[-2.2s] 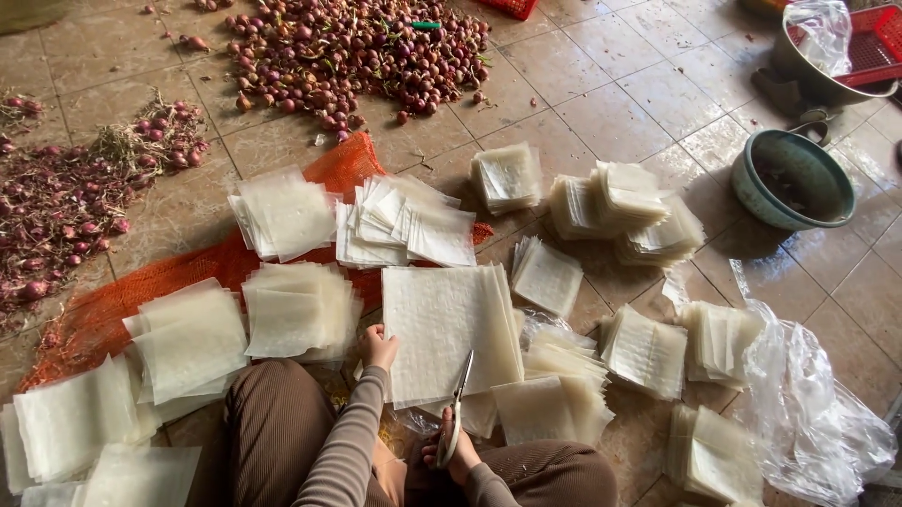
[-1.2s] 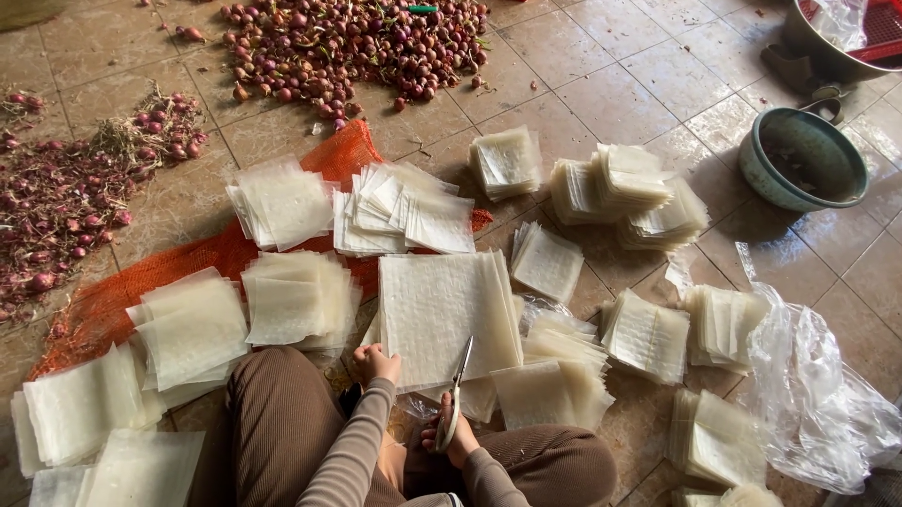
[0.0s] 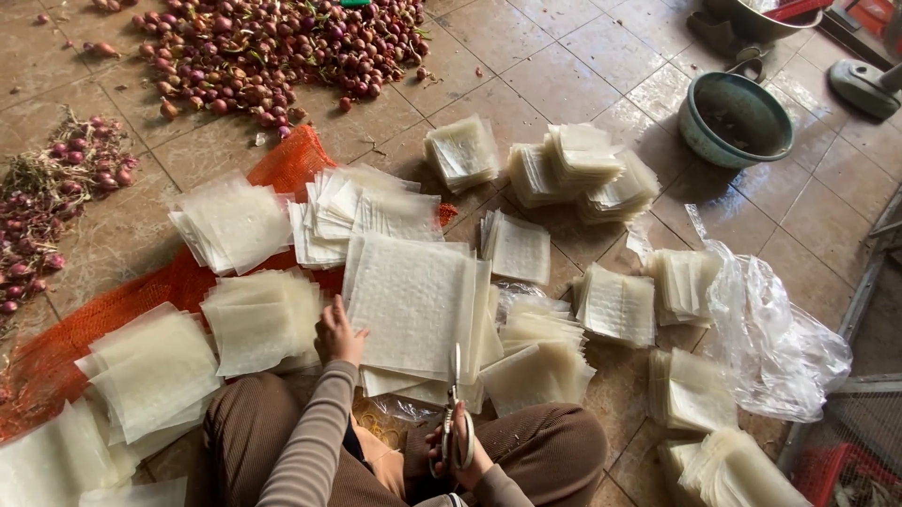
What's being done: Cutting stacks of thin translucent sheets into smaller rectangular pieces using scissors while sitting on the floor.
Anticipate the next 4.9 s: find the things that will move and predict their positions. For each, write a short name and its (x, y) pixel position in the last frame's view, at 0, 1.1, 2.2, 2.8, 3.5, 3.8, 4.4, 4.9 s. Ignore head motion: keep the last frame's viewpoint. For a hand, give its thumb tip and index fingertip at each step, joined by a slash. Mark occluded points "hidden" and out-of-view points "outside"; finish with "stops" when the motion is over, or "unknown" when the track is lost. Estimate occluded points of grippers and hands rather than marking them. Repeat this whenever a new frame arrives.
large metal scissors: (454, 406) (456, 403) (438, 400) (431, 385) (432, 353) (430, 336) (470, 305) (482, 338)
stack of translucent sheets: (411, 307) (430, 309) (423, 279) (419, 320) (417, 325) (410, 330) (410, 338) (437, 335)
left hand: (367, 331)/(340, 295) (382, 316)/(377, 306) (371, 334)/(359, 300) (371, 359)/(362, 339) (373, 370)/(369, 352) (369, 372)/(365, 353) (399, 368)/(392, 343) (411, 399)/(407, 411)
right hand: (469, 400)/(436, 432) (470, 395)/(436, 424) (439, 419)/(429, 418) (435, 379)/(422, 414) (447, 351)/(417, 377) (441, 328)/(418, 344) (468, 304)/(458, 330) (467, 357)/(481, 367)

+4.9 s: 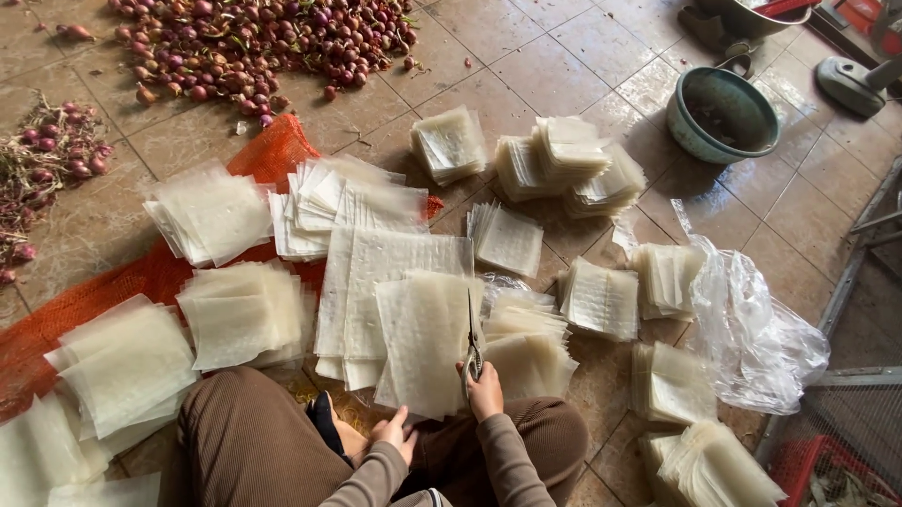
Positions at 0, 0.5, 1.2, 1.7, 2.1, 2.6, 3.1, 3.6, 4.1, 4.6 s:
large metal scissors: (472, 345) (441, 361) (489, 369) (476, 360) (474, 387) (432, 393) (431, 397) (429, 391) (413, 396) (397, 384)
stack of translucent sheets: (427, 342) (414, 331) (414, 334) (401, 325) (366, 308) (402, 316) (404, 309) (417, 332) (404, 361) (384, 360)
left hand: (401, 408)/(396, 419) (395, 379)/(374, 396) (352, 360)/(344, 356) (356, 354)/(348, 335) (323, 335)/(313, 317) (335, 342)/(338, 331) (342, 341)/(339, 314) (363, 355)/(363, 336) (351, 383)/(352, 372) (334, 386)/(339, 372)
right hand: (457, 365)/(472, 375) (432, 395)/(445, 391) (467, 393)/(471, 391) (462, 379)/(464, 381) (478, 391)/(461, 403) (433, 421)/(428, 421) (428, 426)/(427, 426) (431, 415)/(418, 412) (423, 391)/(402, 411) (400, 377)/(388, 401)

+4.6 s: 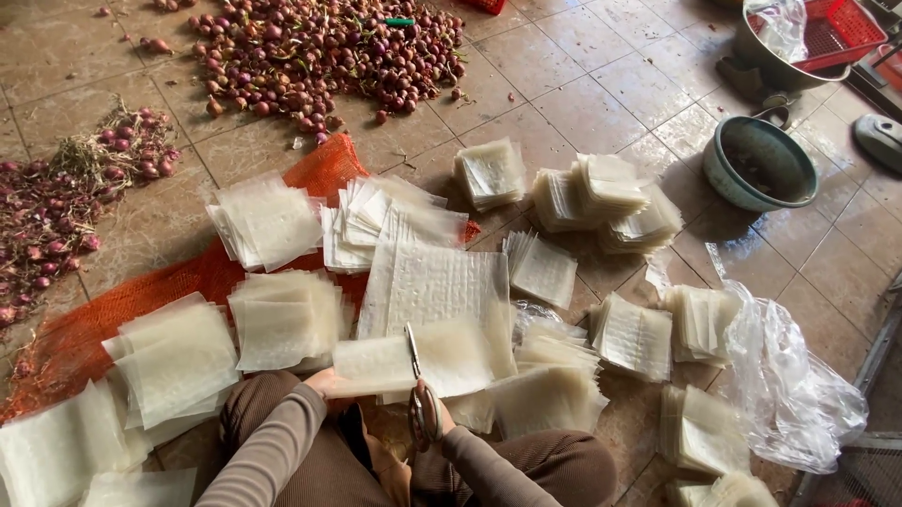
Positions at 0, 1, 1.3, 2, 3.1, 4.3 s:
large metal scissors: (420, 384) (481, 387) (478, 384) (548, 423) (466, 417) (552, 333)
stack of translucent sheets: (409, 361) (457, 361) (446, 361) (571, 259) (555, 266) (555, 266)
stack of translucent sheets: (440, 286) (440, 286) (440, 286) (440, 286) (429, 310) (471, 347)
left hand: (357, 382)/(362, 369) (426, 358)/(424, 332) (408, 361)/(404, 342) (525, 263)/(514, 252) (373, 325)/(368, 320) (383, 352)/(390, 343)
right hand: (424, 377)/(410, 401) (466, 391)/(460, 391) (448, 394)/(456, 394) (520, 419)/(526, 420) (450, 438)/(449, 443) (524, 339)/(534, 325)

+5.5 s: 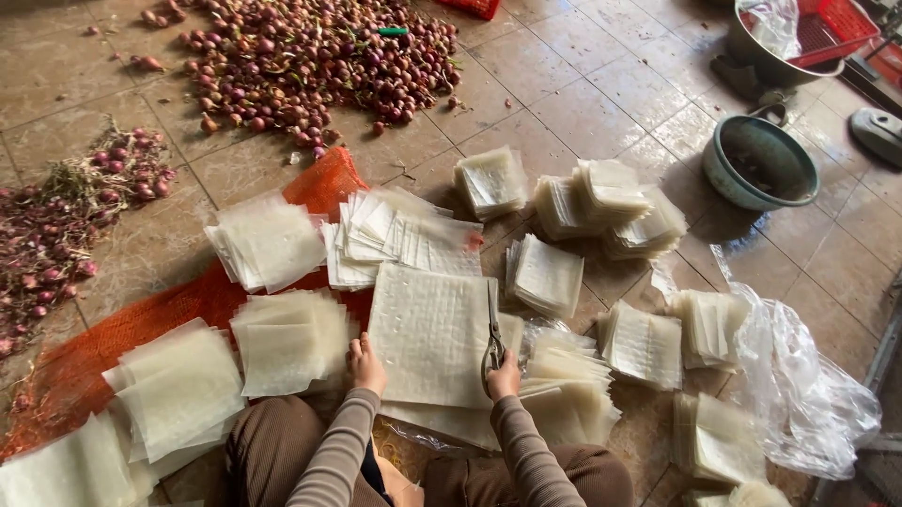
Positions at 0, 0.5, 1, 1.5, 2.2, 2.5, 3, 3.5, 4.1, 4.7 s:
large metal scissors: (495, 338) (496, 336) (511, 332) (455, 467) (455, 430) (453, 409) (450, 391) (451, 370) (450, 333) (511, 391)
stack of translucent sheets: (431, 335) (434, 335) (438, 335) (433, 330) (435, 328) (438, 322) (438, 333) (437, 335) (434, 333) (467, 367)
left hand: (377, 358)/(365, 330) (386, 355)/(369, 332) (389, 358)/(379, 342) (382, 352)/(367, 331) (385, 358)/(367, 337) (387, 359)/(372, 339) (388, 366)/(374, 344) (396, 369)/(376, 349) (393, 372)/(387, 353) (435, 387)/(420, 358)
right hand: (490, 365)/(501, 351) (491, 363)/(507, 345) (485, 348)/(508, 339) (480, 460)/(448, 498) (462, 429)/(449, 464) (453, 412)/(448, 440) (473, 379)/(430, 416) (465, 362)/(443, 396) (457, 313)/(436, 344) (506, 379)/(502, 390)

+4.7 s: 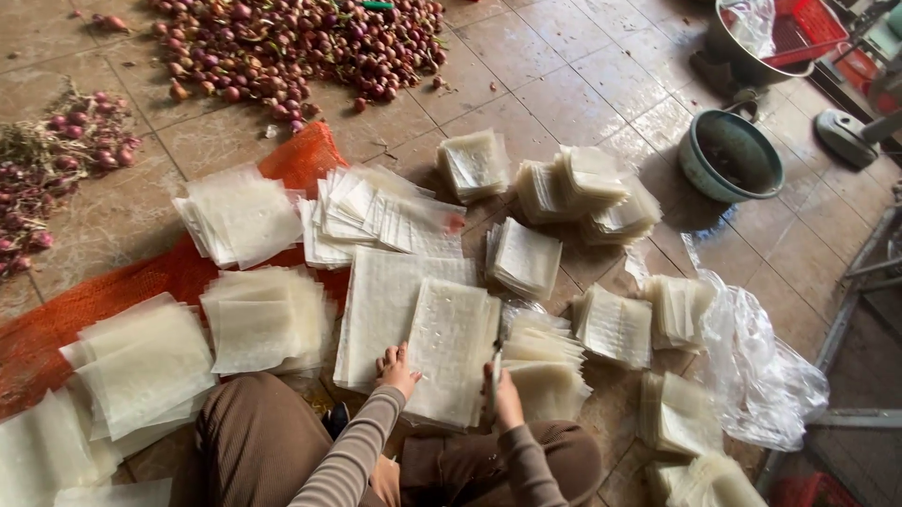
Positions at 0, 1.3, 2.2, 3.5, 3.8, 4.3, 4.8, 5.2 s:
large metal scissors: (495, 373) (452, 359) (434, 403) (428, 384) (424, 369) (468, 405) (470, 384) (460, 363)
stack of translucent sheets: (451, 351) (412, 340) (415, 309) (418, 347) (415, 350) (420, 347) (426, 360) (400, 370)
left hand: (419, 370)/(405, 341) (377, 368)/(363, 358) (358, 337)/(345, 309) (372, 366)/(358, 349) (366, 373)/(356, 354) (399, 361)/(369, 338) (430, 335)/(413, 316) (385, 348)/(382, 334)
right hand: (490, 362)/(485, 373) (426, 384)/(432, 383) (440, 420)/(424, 429) (427, 385)/(416, 396) (430, 362)/(408, 382) (479, 403)/(448, 425) (448, 397)/(450, 397) (437, 383)/(447, 388)

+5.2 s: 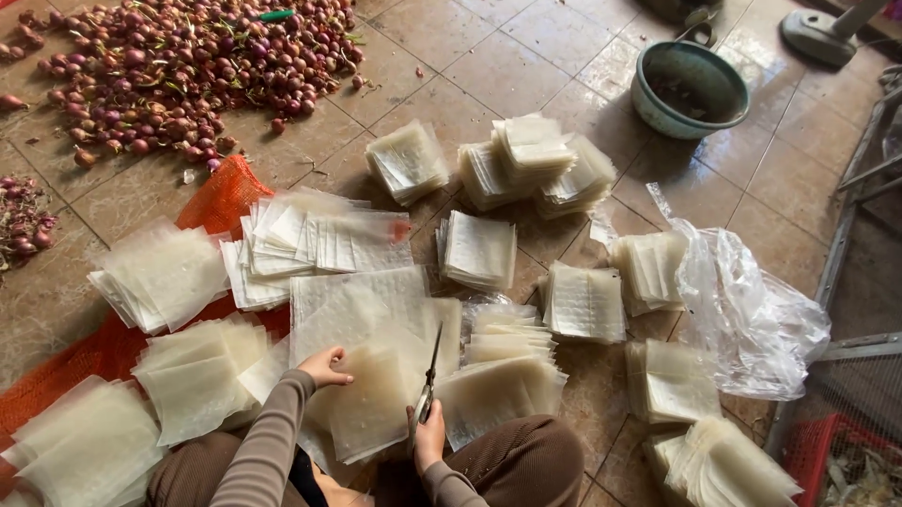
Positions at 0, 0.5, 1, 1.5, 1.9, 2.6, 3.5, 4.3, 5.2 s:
large metal scissors: (428, 380) (410, 379) (429, 370) (434, 395) (433, 370) hidden (604, 457) (600, 459) (414, 393)
stack of translucent sheets: (369, 399) (358, 408) (374, 412) (365, 401) (364, 355) (479, 256) (490, 250) stops
left hand: (347, 380)/(342, 365) (344, 391)/(321, 373) (357, 403)/(343, 389) (350, 414)/(345, 384) (349, 366)/(343, 350) (462, 253)/(439, 237) (497, 352)/(507, 345) (529, 374)/(515, 329) (313, 342)/(295, 327)
right hand: (407, 407)/(419, 408) (396, 407)/(411, 396) (408, 397)/(428, 382) (405, 410)/(418, 387) (422, 389)/(427, 365) unknown

